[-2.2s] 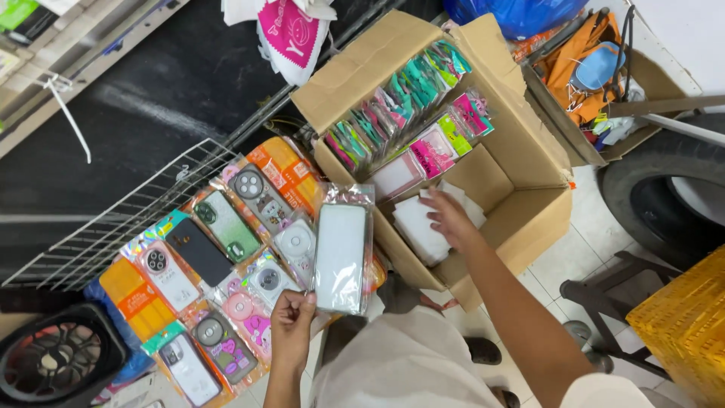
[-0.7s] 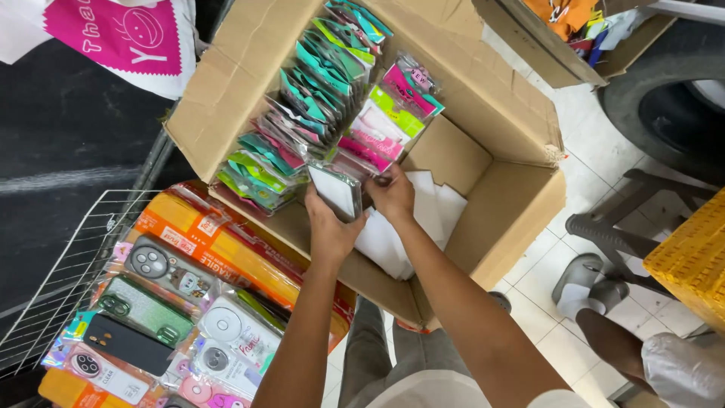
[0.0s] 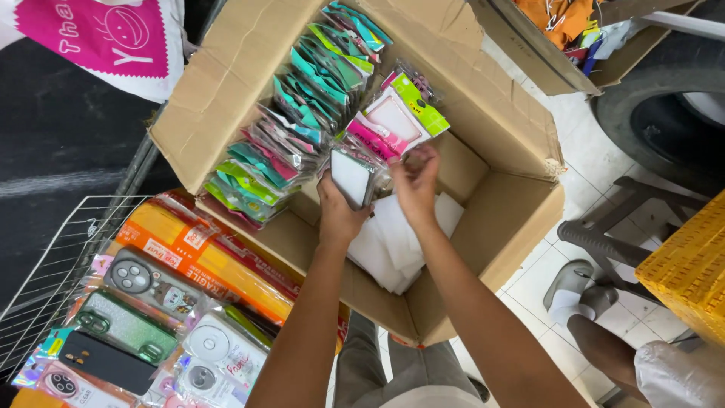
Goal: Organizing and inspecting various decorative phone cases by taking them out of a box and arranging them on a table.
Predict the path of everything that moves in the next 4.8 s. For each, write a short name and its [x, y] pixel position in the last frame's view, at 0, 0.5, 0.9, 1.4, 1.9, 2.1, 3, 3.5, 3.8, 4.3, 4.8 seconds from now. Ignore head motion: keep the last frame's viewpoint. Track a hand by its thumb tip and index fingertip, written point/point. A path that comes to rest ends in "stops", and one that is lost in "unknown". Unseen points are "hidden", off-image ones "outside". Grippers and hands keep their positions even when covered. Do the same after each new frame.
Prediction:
dark-rimmed phone case in clear sleeve: [351, 179] [367, 150] [373, 154] [379, 132] [376, 131] [375, 143] [371, 135] [375, 137] [376, 143] [369, 150] [356, 163]
bunch of pink and green packaged cases: [394, 118] [407, 109] [413, 114] [418, 91] [410, 88] [408, 98] [408, 111] stops
left hand: [374, 210]/[331, 169] [380, 178]/[342, 138] [386, 174]/[348, 136] [390, 154]/[351, 113] [395, 150]/[345, 109] [397, 157]/[337, 125] [384, 158]/[359, 137] [379, 156]/[365, 141] [381, 158]/[374, 159] [365, 169]/[369, 167] [364, 200]/[367, 196]
right hand: [394, 163]/[417, 146] [425, 130]/[414, 119] [398, 168]/[394, 135] [402, 145]/[439, 77] [405, 139]/[430, 87] [407, 141]/[423, 107] [397, 151]/[398, 136] [392, 153]/[394, 143] [408, 157]/[414, 152] [387, 171]/[388, 170] [370, 180]/[381, 188]

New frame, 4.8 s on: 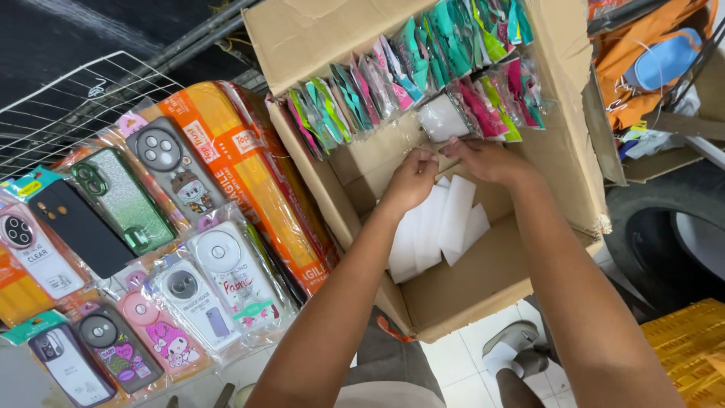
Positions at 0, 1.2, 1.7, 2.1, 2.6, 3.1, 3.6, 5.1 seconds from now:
clear phone case with floral print: [234, 275] [234, 275] [234, 275] [234, 275] [234, 275] [234, 275] [230, 274] [187, 361]
left hand: [434, 157]/[432, 156] [409, 182]/[408, 178] [392, 198]/[395, 189] [240, 329]/[256, 305] [165, 388]/[180, 371] [134, 394]/[149, 375] [119, 391]/[138, 372] [146, 389]/[174, 354]
right hand: [453, 139]/[448, 155] [455, 128]/[448, 152] [456, 132]/[448, 130] [470, 175]/[455, 180] [302, 317]/[317, 284] [223, 313]/[243, 284] [211, 326]/[224, 298] [449, 224]/[468, 213]

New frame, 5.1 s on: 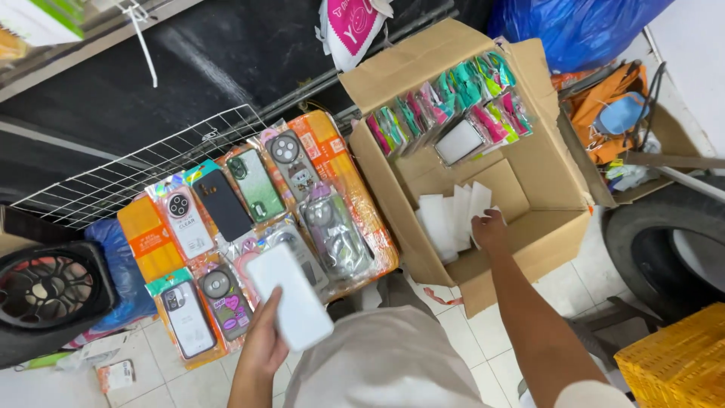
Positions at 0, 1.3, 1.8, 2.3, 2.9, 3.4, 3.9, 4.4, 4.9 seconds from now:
clear phone case with floral print: [289, 297] [308, 266] [275, 281] [273, 281] [257, 261] [324, 220] [330, 214] [310, 257] [348, 232]
clear plastic sleeve with purple tab: [334, 230] [334, 230] [330, 246] [351, 228] [258, 228] [230, 223] [263, 236] [256, 248] [286, 196]
white foam insert: [479, 206] [304, 262] [261, 285] [256, 288] [231, 274] [302, 234] [306, 229] [290, 269] [329, 242]
left hand: [276, 292]/[287, 281] [303, 266]/[307, 248] [249, 282]/[256, 267] [241, 288]/[255, 272] [230, 273]/[245, 259] [191, 269]/[194, 259] [245, 309]/[220, 259] [250, 310]/[215, 258] [248, 301]/[219, 278]
right hand: [473, 215]/[485, 208] [318, 281]/[324, 245] [324, 258]/[338, 230] [348, 236]/[349, 240] [241, 300]/[248, 254] [308, 242]/[302, 217] [310, 236]/[294, 221] [298, 268]/[299, 245] [328, 245]/[313, 248]

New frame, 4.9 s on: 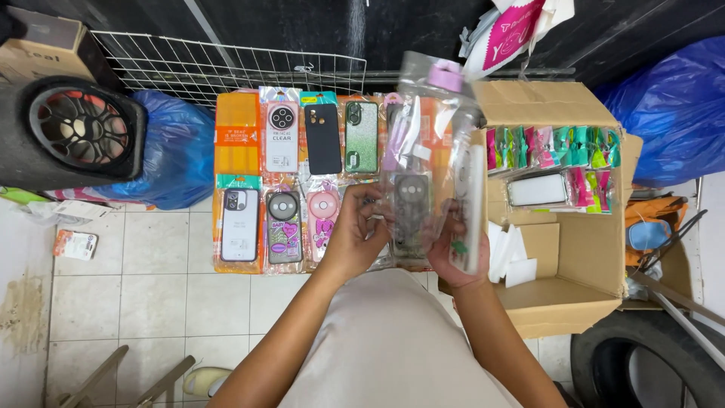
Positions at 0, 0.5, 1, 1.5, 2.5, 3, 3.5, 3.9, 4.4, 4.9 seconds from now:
clear phone case with floral print: [471, 207] [490, 229] [404, 267] [411, 267] [402, 250] [395, 251] [393, 252] [400, 242] [400, 257] [390, 249]
clear plastic sleeve with purple tab: [428, 153] [392, 136] [410, 158] [397, 164] [375, 167] [383, 175] [394, 236] [399, 249] [399, 258] [389, 244]
white foam insert: [476, 207] [438, 239] [404, 267] [411, 267] [402, 250] [395, 251] [393, 252] [400, 242] [400, 257] [390, 249]
left hand: [387, 226]/[378, 195] [353, 205]/[338, 188] [366, 208]/[370, 207] [373, 212]/[376, 215] [367, 214]/[370, 216] [375, 228]/[379, 232] [369, 293]/[371, 298] [364, 254]/[369, 260] [373, 271]/[359, 251] [364, 262]/[368, 268]
right hand: [471, 209]/[458, 206] [489, 228]/[474, 223] [414, 258]/[403, 253] [422, 261]/[410, 255] [415, 244]/[412, 233] [425, 232]/[405, 231] [424, 299]/[420, 302] [434, 251]/[428, 259] [430, 276]/[440, 237] [426, 255]/[419, 254]

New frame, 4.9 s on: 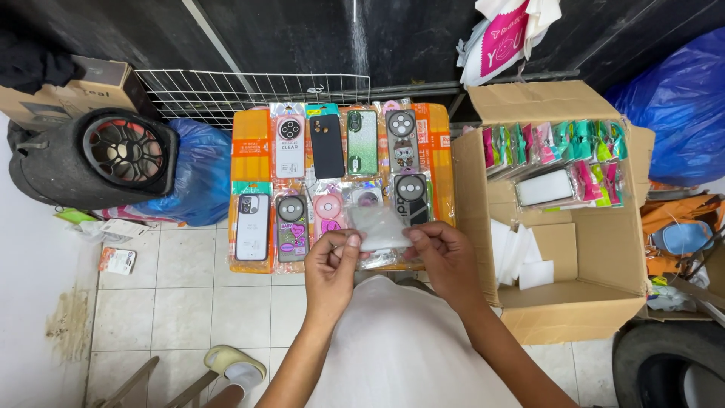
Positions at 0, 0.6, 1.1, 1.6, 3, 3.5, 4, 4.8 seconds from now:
clear phone case with floral print: [381, 229] [365, 200] [396, 158] [416, 153] [466, 214] [545, 195] [539, 186] [542, 190]
clear plastic sleeve with purple tab: [379, 224] [361, 191] [395, 145] [416, 141] [471, 203] [548, 191] [541, 183] [545, 189]
white foam insert: [381, 229] [365, 200] [396, 158] [416, 153] [466, 214] [545, 195] [539, 186] [542, 190]
left hand: [354, 239]/[358, 245] [360, 243]/[355, 251] [352, 223]/[349, 230] [379, 210]/[380, 206] [438, 239]/[431, 238] [342, 293]/[339, 283] [346, 308]/[342, 301] [372, 282]/[369, 279]
right hand: [416, 235]/[410, 235] [415, 223]/[413, 235] [436, 215]/[437, 231] [454, 202]/[435, 195] [495, 223]/[485, 208] [544, 202]/[545, 206] [538, 186]/[543, 195] [510, 246]/[526, 247]

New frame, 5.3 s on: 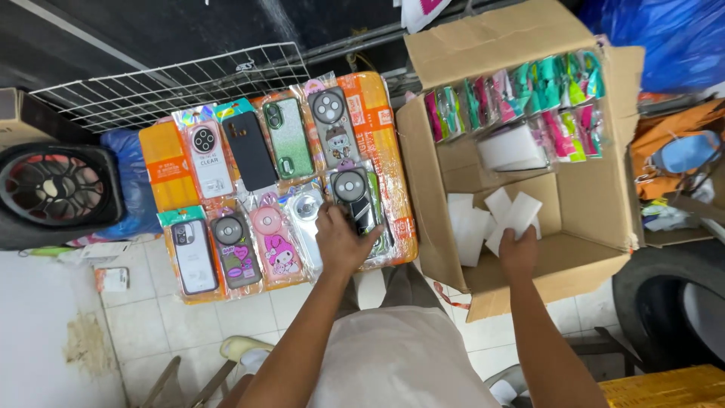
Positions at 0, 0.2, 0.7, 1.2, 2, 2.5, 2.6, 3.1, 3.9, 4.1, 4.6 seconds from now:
white foam insert: [513, 223] [524, 254] [443, 214] [341, 217] [250, 236] [234, 244] [205, 266] [196, 281] [217, 272] [185, 272] [155, 269]
dark Adidas phone case: [356, 204] [358, 201] [326, 218] [311, 234] [177, 253] [239, 238] [249, 242] [254, 251] [277, 241] [258, 236] [237, 237]
clear plastic sleeve with pink label: [356, 204] [359, 201] [330, 222] [314, 236] [191, 254] [252, 223] [257, 241] [260, 254] [224, 222] [229, 216] [231, 215]
left hand: [377, 229]/[341, 212] [379, 225]/[348, 206] [308, 238]/[314, 212] [269, 270]/[295, 235] [111, 305]/[141, 262] [163, 281]/[193, 256] [165, 282]/[200, 260] [180, 289]/[212, 279] [137, 287]/[134, 241] [158, 285]/[154, 241] [179, 284]/[190, 257]
right hand: [508, 229]/[516, 226] [518, 258]/[528, 252] [446, 223]/[450, 209] [344, 226]/[334, 219] [255, 246]/[249, 228] [235, 246]/[248, 224] [206, 267]/[223, 237] [196, 270]/[212, 258] [217, 278]/[211, 257] [174, 294]/[177, 264] [152, 317]/[149, 277]

